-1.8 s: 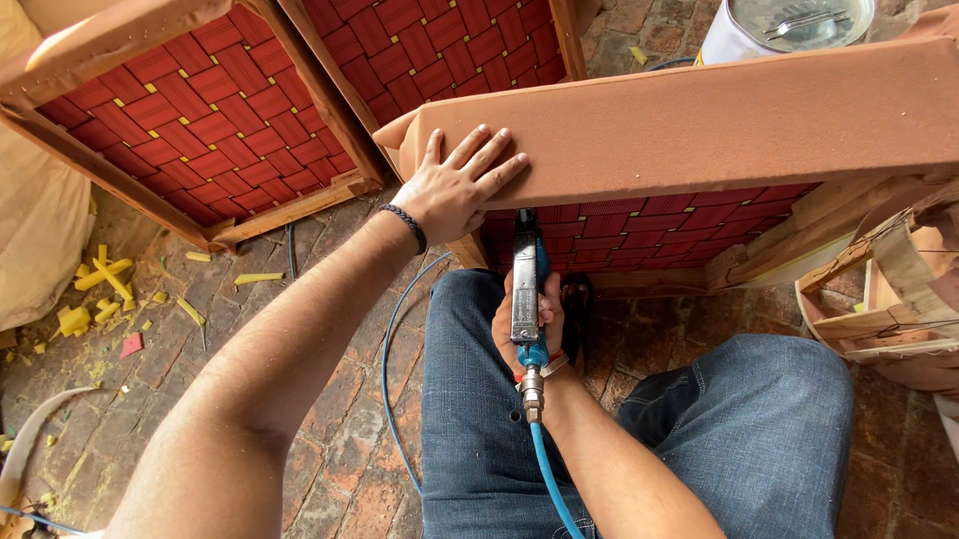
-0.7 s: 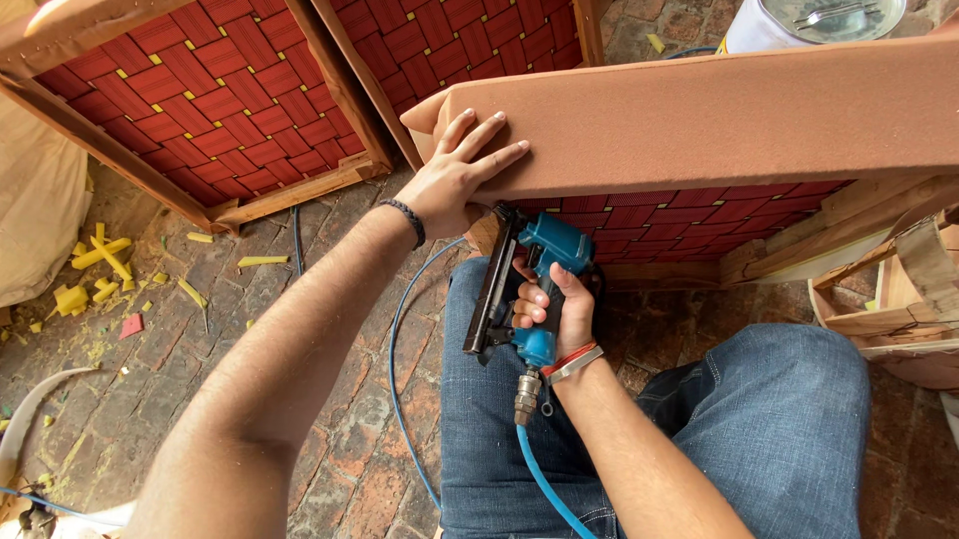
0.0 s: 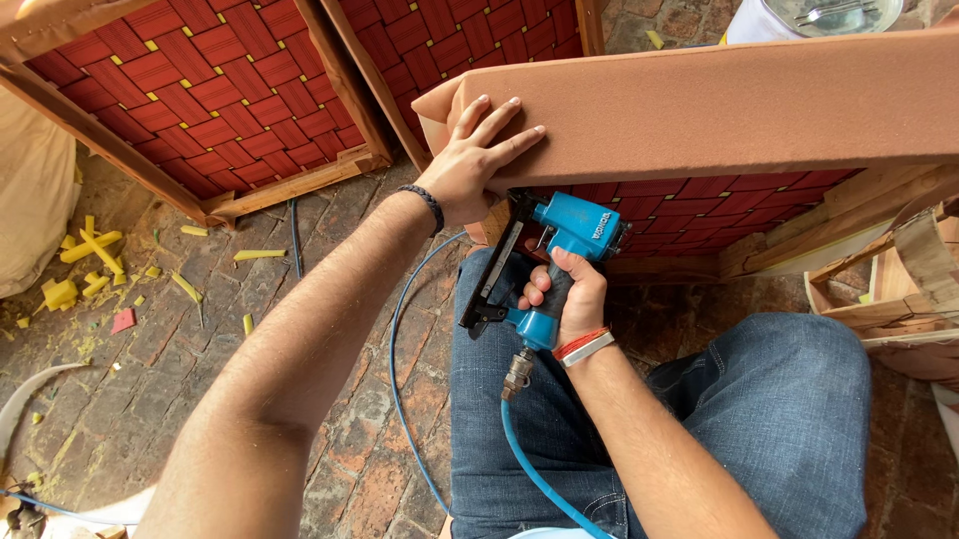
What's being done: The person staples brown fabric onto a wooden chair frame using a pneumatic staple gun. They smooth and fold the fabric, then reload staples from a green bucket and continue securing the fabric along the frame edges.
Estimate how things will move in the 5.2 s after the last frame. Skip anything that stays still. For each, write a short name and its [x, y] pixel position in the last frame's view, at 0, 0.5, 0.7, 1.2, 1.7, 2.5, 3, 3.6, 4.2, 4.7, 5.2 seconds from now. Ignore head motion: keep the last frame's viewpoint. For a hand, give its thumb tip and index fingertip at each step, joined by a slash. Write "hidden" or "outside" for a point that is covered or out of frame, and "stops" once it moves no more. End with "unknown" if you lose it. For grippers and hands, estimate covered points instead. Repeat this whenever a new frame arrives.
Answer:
blue pneumatic staple gun: [547, 269] [549, 268] [551, 267] [692, 310] [818, 342] outside outside outside outside outside outside
left hand: [484, 197]/[545, 130] [479, 195]/[545, 131] [487, 194]/[544, 132] [530, 230]/[539, 167] [759, 361]/[772, 276] outside [893, 491]/[948, 429] [927, 464]/[955, 401] outside outside [875, 509]/[926, 450]
right hand: [559, 249]/[534, 249] [560, 247]/[540, 250] [560, 247]/[543, 252] [712, 301]/[666, 283] [828, 345]/[777, 313] outside [951, 424]/[930, 428] outside/[928, 425] unknown

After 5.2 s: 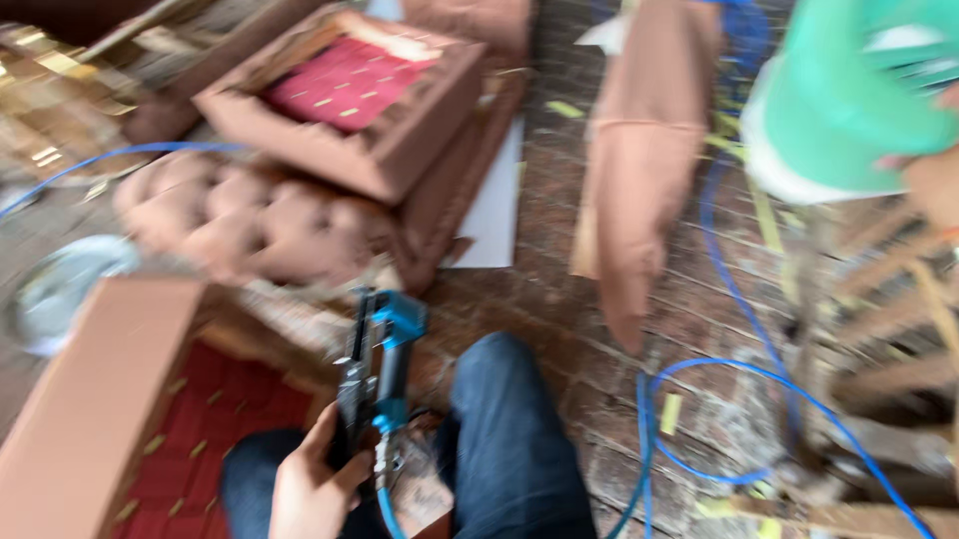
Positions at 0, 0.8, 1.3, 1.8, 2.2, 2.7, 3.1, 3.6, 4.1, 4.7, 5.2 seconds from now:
blue pneumatic staple gun: [378, 367] [210, 431] [198, 405] [193, 417] [193, 419] [242, 419] [255, 428] [262, 441] [267, 441] [243, 431] [296, 346]
green foam bucket: [870, 292] outside [9, 356] stops
strip of metal staples: hidden hidden hidden hidden outside [294, 348] [315, 362] [297, 364] [314, 332] [333, 295] hidden
strip of metal staples: hidden hidden hidden hidden hidden hidden hidden [266, 382] [270, 391] [231, 388] [269, 309]
left hand: [370, 457]/[347, 404] [226, 519]/[194, 470] [210, 495]/[184, 441] [202, 512]/[181, 451] [203, 509]/[180, 449] [251, 514]/[222, 453] [263, 531]/[232, 464] [272, 533]/[238, 466] [273, 538]/[241, 468] [256, 537]/[223, 469] [288, 455]/[249, 401]

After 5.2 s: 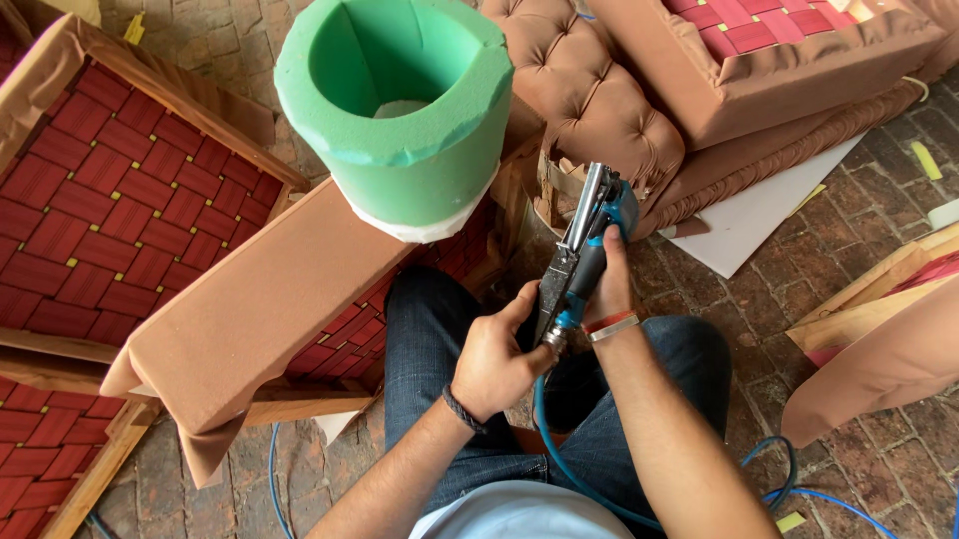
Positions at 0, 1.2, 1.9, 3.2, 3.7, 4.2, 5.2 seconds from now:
blue pneumatic staple gun: [581, 255] [492, 269] [510, 289] [789, 396] [517, 258] [504, 236] [433, 351]
green foam bucket: [397, 112] [397, 112] [588, 72] hidden hidden hidden hidden
wooden chair frame with brown fabric and red webbing: [307, 299] [307, 299] [307, 299] [307, 299] [307, 299] [307, 299] [384, 220]
strip of metal staples: hidden hidden [657, 165] outside [590, 83] [571, 71] [519, 126]
left hand: [548, 352]/[540, 282] [504, 309]/[502, 314] [524, 335]/[517, 342] [773, 451]/[751, 445] [528, 301]/[520, 306] [515, 278]/[506, 282] [259, 327]/[224, 296]
right hand: [622, 233]/[588, 229] [532, 224]/[545, 234] [608, 173]/[667, 107] outside [587, 92]/[591, 83] [572, 109]/[585, 97] [440, 335]/[412, 337]

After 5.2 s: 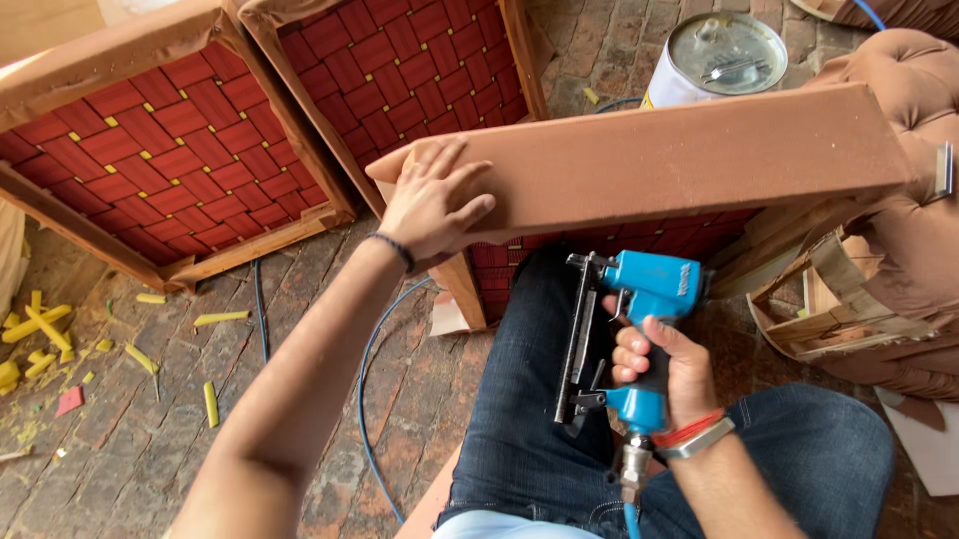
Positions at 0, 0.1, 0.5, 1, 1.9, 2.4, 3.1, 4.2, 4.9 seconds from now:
blue pneumatic staple gun: [626, 332] [606, 329] [531, 320] [512, 251] [508, 245] [486, 237] [524, 234] [774, 346] [788, 344]
wooden chair frame with brown fabric and red webbing: [644, 187] [643, 179] [628, 153] [628, 153] [628, 153] [628, 153] [628, 153] [612, 201] [619, 186]
left hand: [495, 206]/[484, 163] [503, 213]/[499, 155] [485, 222]/[513, 158] [477, 180]/[508, 126] [468, 116]/[487, 128] [464, 119]/[483, 131] [464, 119]/[483, 131] [651, 147]/[613, 119] [793, 182]/[787, 113]
right hand: [652, 323]/[609, 306] [633, 321]/[587, 306] [559, 315]/[550, 326] [535, 253]/[531, 266] [488, 261]/[487, 262] [462, 257]/[466, 262] [496, 247]/[499, 252] [779, 342]/[764, 311] [807, 344]/[776, 311]

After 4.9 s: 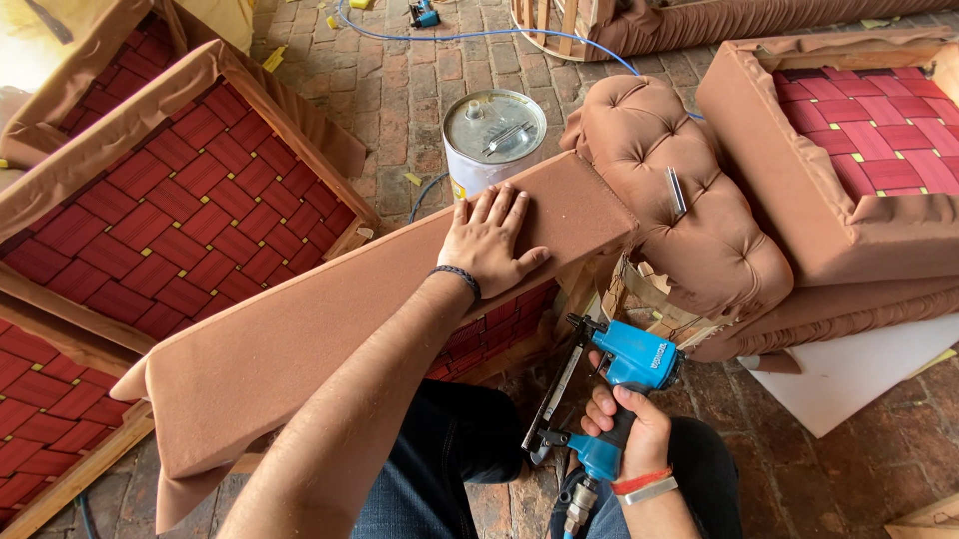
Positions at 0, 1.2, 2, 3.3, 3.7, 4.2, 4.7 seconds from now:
blue pneumatic staple gun: [611, 389] [657, 133] [690, 144] stops
left hand: [546, 249]/[520, 189] [538, 248]/[514, 191] [530, 254]/[509, 203] [398, 324]/[371, 271] [392, 255]/[366, 255] stops
right hand: [621, 389]/[593, 359] [658, 157]/[652, 111] [523, 226]/[531, 179] [406, 319]/[410, 265] [416, 313]/[425, 258] [508, 231]/[548, 181] [511, 233]/[547, 184]

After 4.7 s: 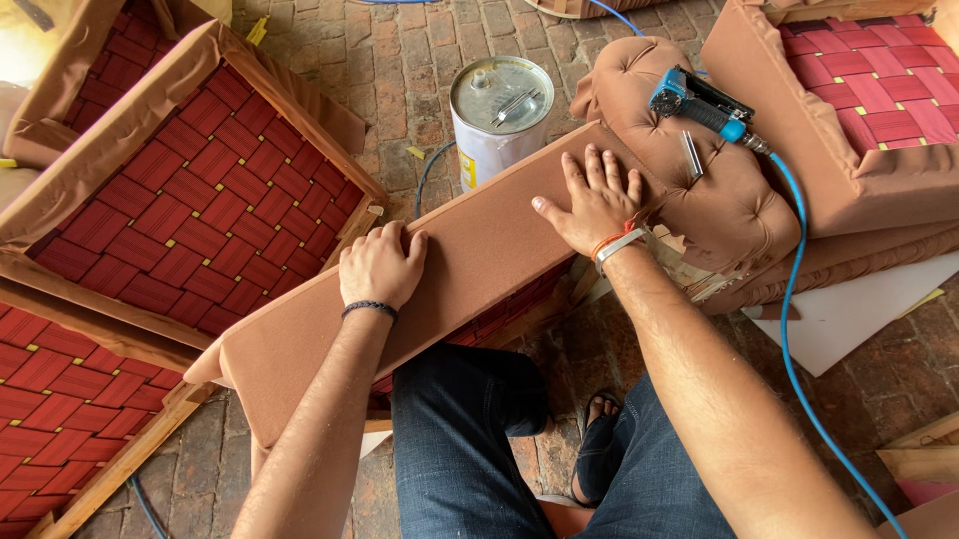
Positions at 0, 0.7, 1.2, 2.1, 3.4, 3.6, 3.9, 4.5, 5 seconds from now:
wooden chair frame with brown fabric and red webbing: [442, 277] [442, 277] [447, 258] [442, 225] [388, 271] [413, 276] [444, 289] [455, 270] [447, 241]
left hand: [423, 232]/[400, 236] [421, 238]/[396, 221] [380, 352]/[328, 307] [309, 342]/[271, 344] [570, 214]/[570, 151] [613, 243]/[615, 192] [653, 252]/[656, 208] [631, 231]/[639, 217] [612, 219]/[626, 205]
right hand: [538, 202]/[569, 152] [558, 217]/[568, 178] [556, 203]/[565, 166] [518, 171]/[520, 167] [622, 164]/[591, 159] [651, 174]/[630, 173] [668, 216]/[680, 203] [686, 216]/[649, 233] [653, 178]/[634, 197]

